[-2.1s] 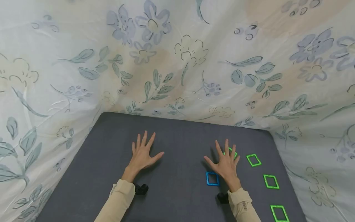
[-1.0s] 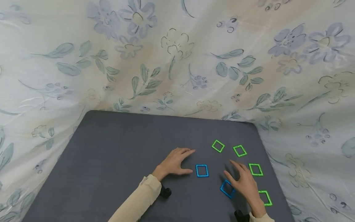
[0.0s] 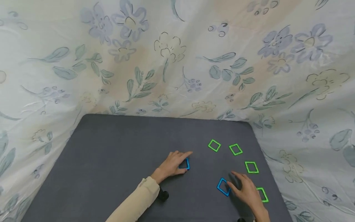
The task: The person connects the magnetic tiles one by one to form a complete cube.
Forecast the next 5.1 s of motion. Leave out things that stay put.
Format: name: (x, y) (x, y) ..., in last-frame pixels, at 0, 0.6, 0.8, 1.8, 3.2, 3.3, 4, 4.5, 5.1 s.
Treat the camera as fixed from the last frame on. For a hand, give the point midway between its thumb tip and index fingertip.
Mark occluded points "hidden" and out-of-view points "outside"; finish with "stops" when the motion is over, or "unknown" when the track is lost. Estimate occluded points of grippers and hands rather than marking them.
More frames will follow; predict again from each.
blue square magnetic tile: (184, 164) (166, 159) stops
blue square magnetic tile: (224, 187) (223, 186) (223, 185) (223, 184) (184, 154) (180, 155) (172, 156) stops
left hand: (192, 162) (172, 156) (170, 157) (168, 159) (168, 159) (168, 159) (168, 159) (168, 159) (172, 157)
right hand: (231, 179) (224, 183) (225, 184) (223, 188) (185, 154) (181, 154) (172, 155) stops

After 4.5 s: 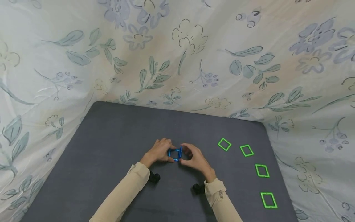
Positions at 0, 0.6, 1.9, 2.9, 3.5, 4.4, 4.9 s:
green square magnetic tile: (225, 144) (225, 144) (225, 145) (224, 144) (223, 145) (213, 142) (189, 152)
right hand: (181, 153) (182, 154) (223, 142) (225, 145) (224, 146) (213, 142) (189, 152)

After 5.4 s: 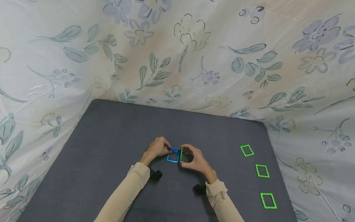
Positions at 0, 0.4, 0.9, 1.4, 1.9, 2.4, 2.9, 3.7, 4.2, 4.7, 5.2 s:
green square magnetic tile: (181, 155) (180, 155) (179, 153) (179, 154) (179, 155) (179, 155) (178, 150) (178, 144) stops
left hand: (173, 151) (173, 150) (172, 150) (173, 151) (183, 149) (184, 150) (179, 145) (175, 143) stops
right hand: (182, 155) (180, 154) (179, 154) (179, 155) (178, 156) (178, 157) (181, 152) (187, 155) (196, 155) (245, 155) (252, 148)

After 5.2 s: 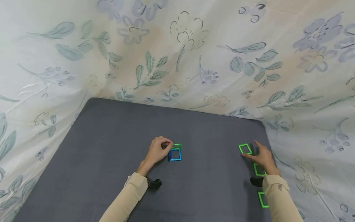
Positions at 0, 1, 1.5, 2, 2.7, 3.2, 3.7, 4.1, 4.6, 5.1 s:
green square magnetic tile: (245, 149) (245, 153) (241, 146) (202, 149) (183, 154) stops
right hand: (251, 149) (248, 153) (242, 145) (203, 150) (184, 154) (181, 155) stops

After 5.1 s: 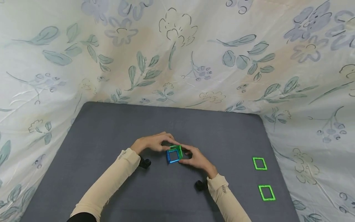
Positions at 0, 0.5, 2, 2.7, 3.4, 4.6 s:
blue square magnetic tile: (169, 156) (170, 159) (180, 157) stops
green square magnetic tile: (181, 152) (181, 152) (177, 145) (177, 144) stops
green square magnetic tile: (260, 163) (260, 163) (258, 163) (256, 162) (238, 147) (187, 149)
right hand: (179, 154) (180, 154) (263, 159) (261, 160) (239, 147) (189, 151)

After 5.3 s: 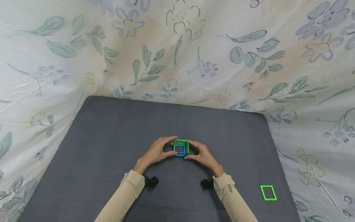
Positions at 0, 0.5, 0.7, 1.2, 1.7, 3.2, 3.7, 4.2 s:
green square magnetic tile: (268, 192) (268, 192) (268, 192) (268, 192) (268, 192) (270, 191) (261, 182) (236, 153)
right hand: (186, 150) (185, 150) (185, 149) (187, 148) (233, 153) (271, 191) (264, 182) (236, 154)

